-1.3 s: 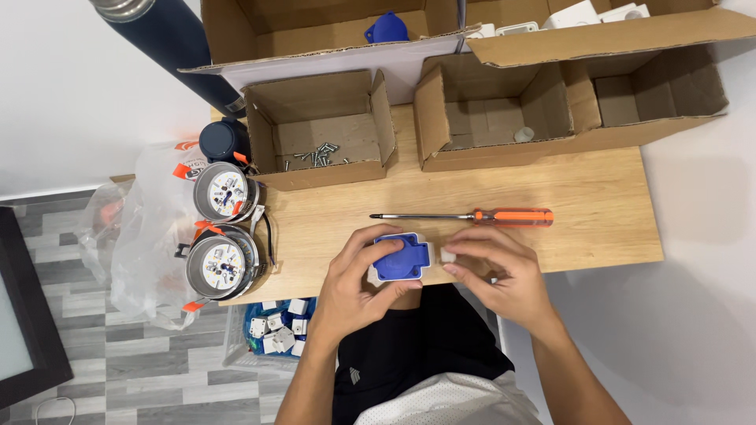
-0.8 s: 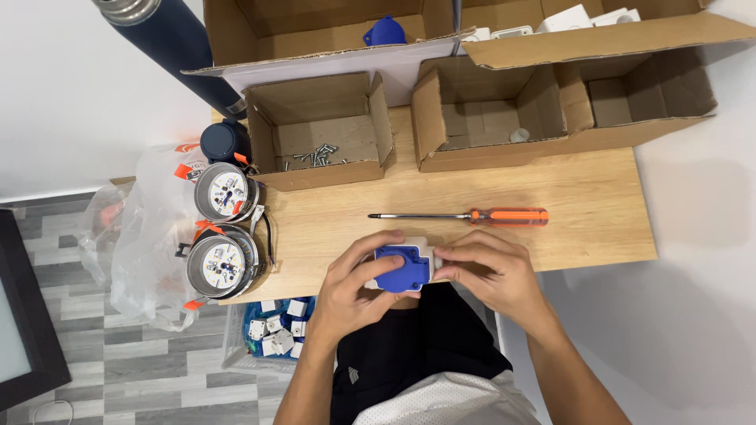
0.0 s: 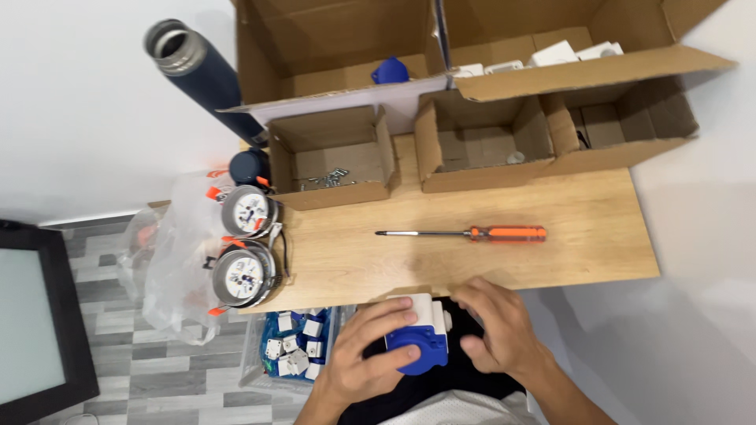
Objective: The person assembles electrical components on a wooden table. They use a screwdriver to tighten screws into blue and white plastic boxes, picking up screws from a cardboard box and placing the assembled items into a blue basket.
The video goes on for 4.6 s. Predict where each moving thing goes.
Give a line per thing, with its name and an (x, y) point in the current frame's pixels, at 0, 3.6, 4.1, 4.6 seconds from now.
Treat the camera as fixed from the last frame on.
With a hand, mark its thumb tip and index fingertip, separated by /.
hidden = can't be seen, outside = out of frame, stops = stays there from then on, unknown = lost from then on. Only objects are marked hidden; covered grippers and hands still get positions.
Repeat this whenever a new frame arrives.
blue and white socket box: (417, 336) (388, 248) (399, 240) (395, 244)
orange-handled screwdriver: (471, 234) (487, 185) (488, 230) (520, 201)
left hand: (415, 351)/(416, 346) (399, 260)/(387, 236) (387, 244)/(404, 233) (397, 254)/(393, 232)
right hand: (465, 340)/(453, 296) (541, 175)/(541, 162) (552, 230)/(528, 209) (592, 205)/(575, 181)

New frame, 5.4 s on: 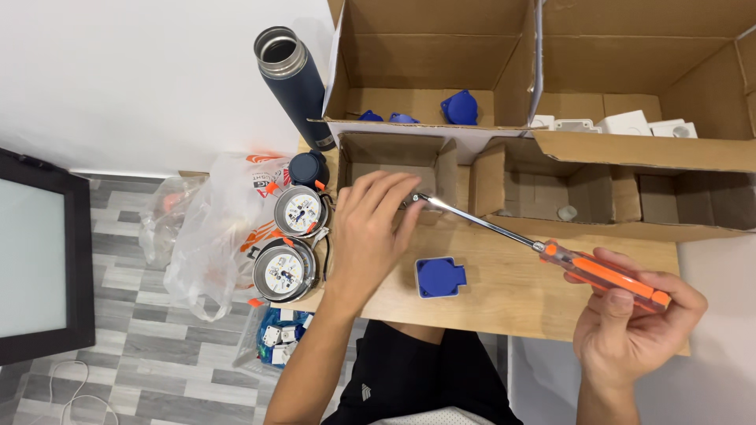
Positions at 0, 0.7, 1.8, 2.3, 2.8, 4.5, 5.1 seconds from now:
orange-handled screwdriver: (545, 249) (552, 268) (591, 312) (498, 248) (476, 241) hidden (491, 241)
small silver screw: (408, 202) (424, 208) (463, 283) (446, 258) (444, 259) hidden hidden
left hand: (419, 199)/(415, 181) (415, 207)/(426, 195) (464, 305)/(447, 253) (467, 297)/(453, 255) stops
right hand: (620, 291)/(647, 280) (628, 318)/(659, 305) (732, 359)/(664, 298) (559, 254)/(596, 203) (511, 243)/(531, 172) unknown

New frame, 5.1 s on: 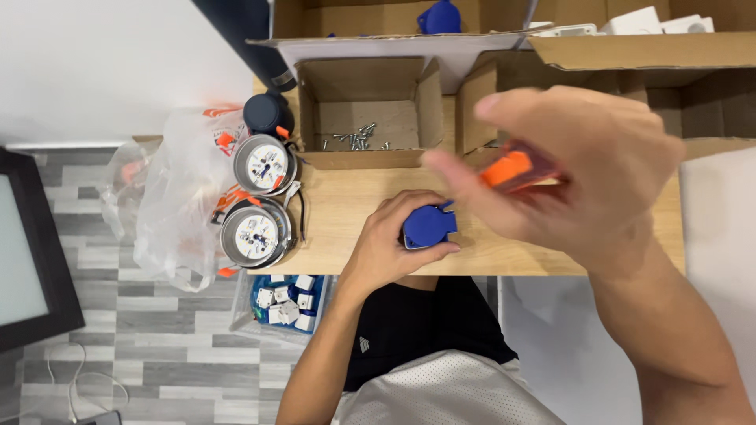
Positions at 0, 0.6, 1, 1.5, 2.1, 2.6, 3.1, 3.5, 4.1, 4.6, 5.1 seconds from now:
orange-handled screwdriver: (489, 179) (490, 195) (504, 187) (540, 173) (522, 180) (511, 178) (495, 181) (487, 184) (475, 186) (570, 207) (414, 96)
left hand: (457, 250)/(442, 206) (459, 247)/(445, 203) (454, 245)/(434, 211) (455, 245)/(436, 201) (446, 245)/(441, 200) (458, 248)/(442, 200) (458, 248)/(440, 202) (459, 249)/(443, 201) (467, 235)/(435, 200) (463, 227)/(426, 193) (467, 224)/(430, 191)
right hand: (436, 156)/(487, 110) (497, 200)/(472, 161) (408, 191)/(470, 119) (565, 199)/(478, 233) (462, 218)/(462, 102) (483, 198)/(472, 140) (496, 206)/(444, 145) (497, 195)/(462, 149) (483, 207)/(467, 154) (618, 198)/(616, 201) (448, 114)/(472, 112)

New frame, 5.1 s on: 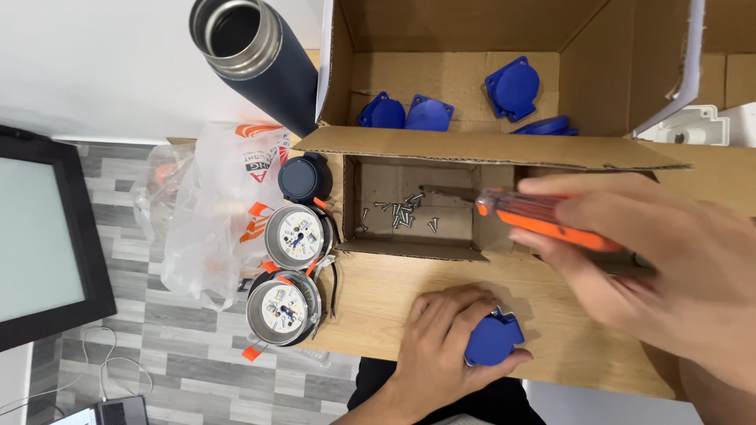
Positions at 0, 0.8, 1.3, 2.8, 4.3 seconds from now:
blue and white socket box: (493, 339) (493, 345) (493, 345) (488, 348) (516, 324)
orange-handled screwdriver: (486, 204) (665, 284) outside outside outside
small silver screw: hidden (531, 287) (512, 313) outside outside
left hand: (531, 352)/(489, 303) (482, 322)/(462, 310) (466, 242)/(469, 230) (529, 422)/(519, 368) (553, 366)/(556, 318)
right hand: (528, 236)/(561, 241) (732, 318)/outside outside outside outside

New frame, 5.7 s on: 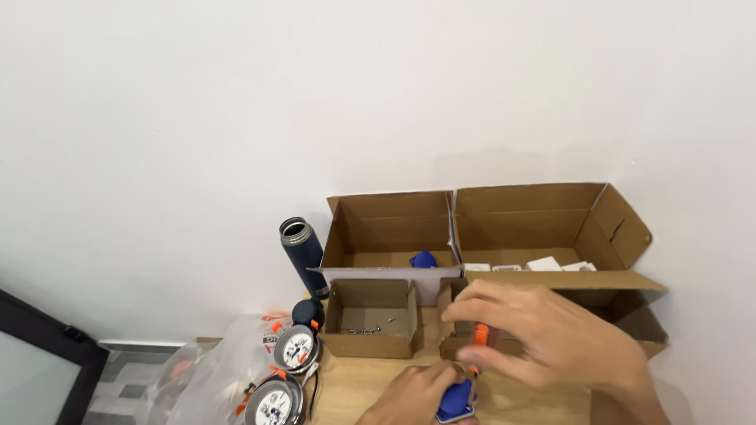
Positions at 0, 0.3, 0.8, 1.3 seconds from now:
blue and white socket box: (455, 401) (484, 388) (487, 391) (476, 388)
orange-handled screwdriver: (477, 360) (505, 362) (512, 348) (507, 336)
left hand: (470, 415)/(459, 379) (484, 399)/(479, 381) (488, 394)/(490, 384) (490, 404)/(496, 368)
right hand: (464, 353)/(452, 325) (510, 357)/(473, 337) (499, 358)/(479, 333) (510, 354)/(497, 309)

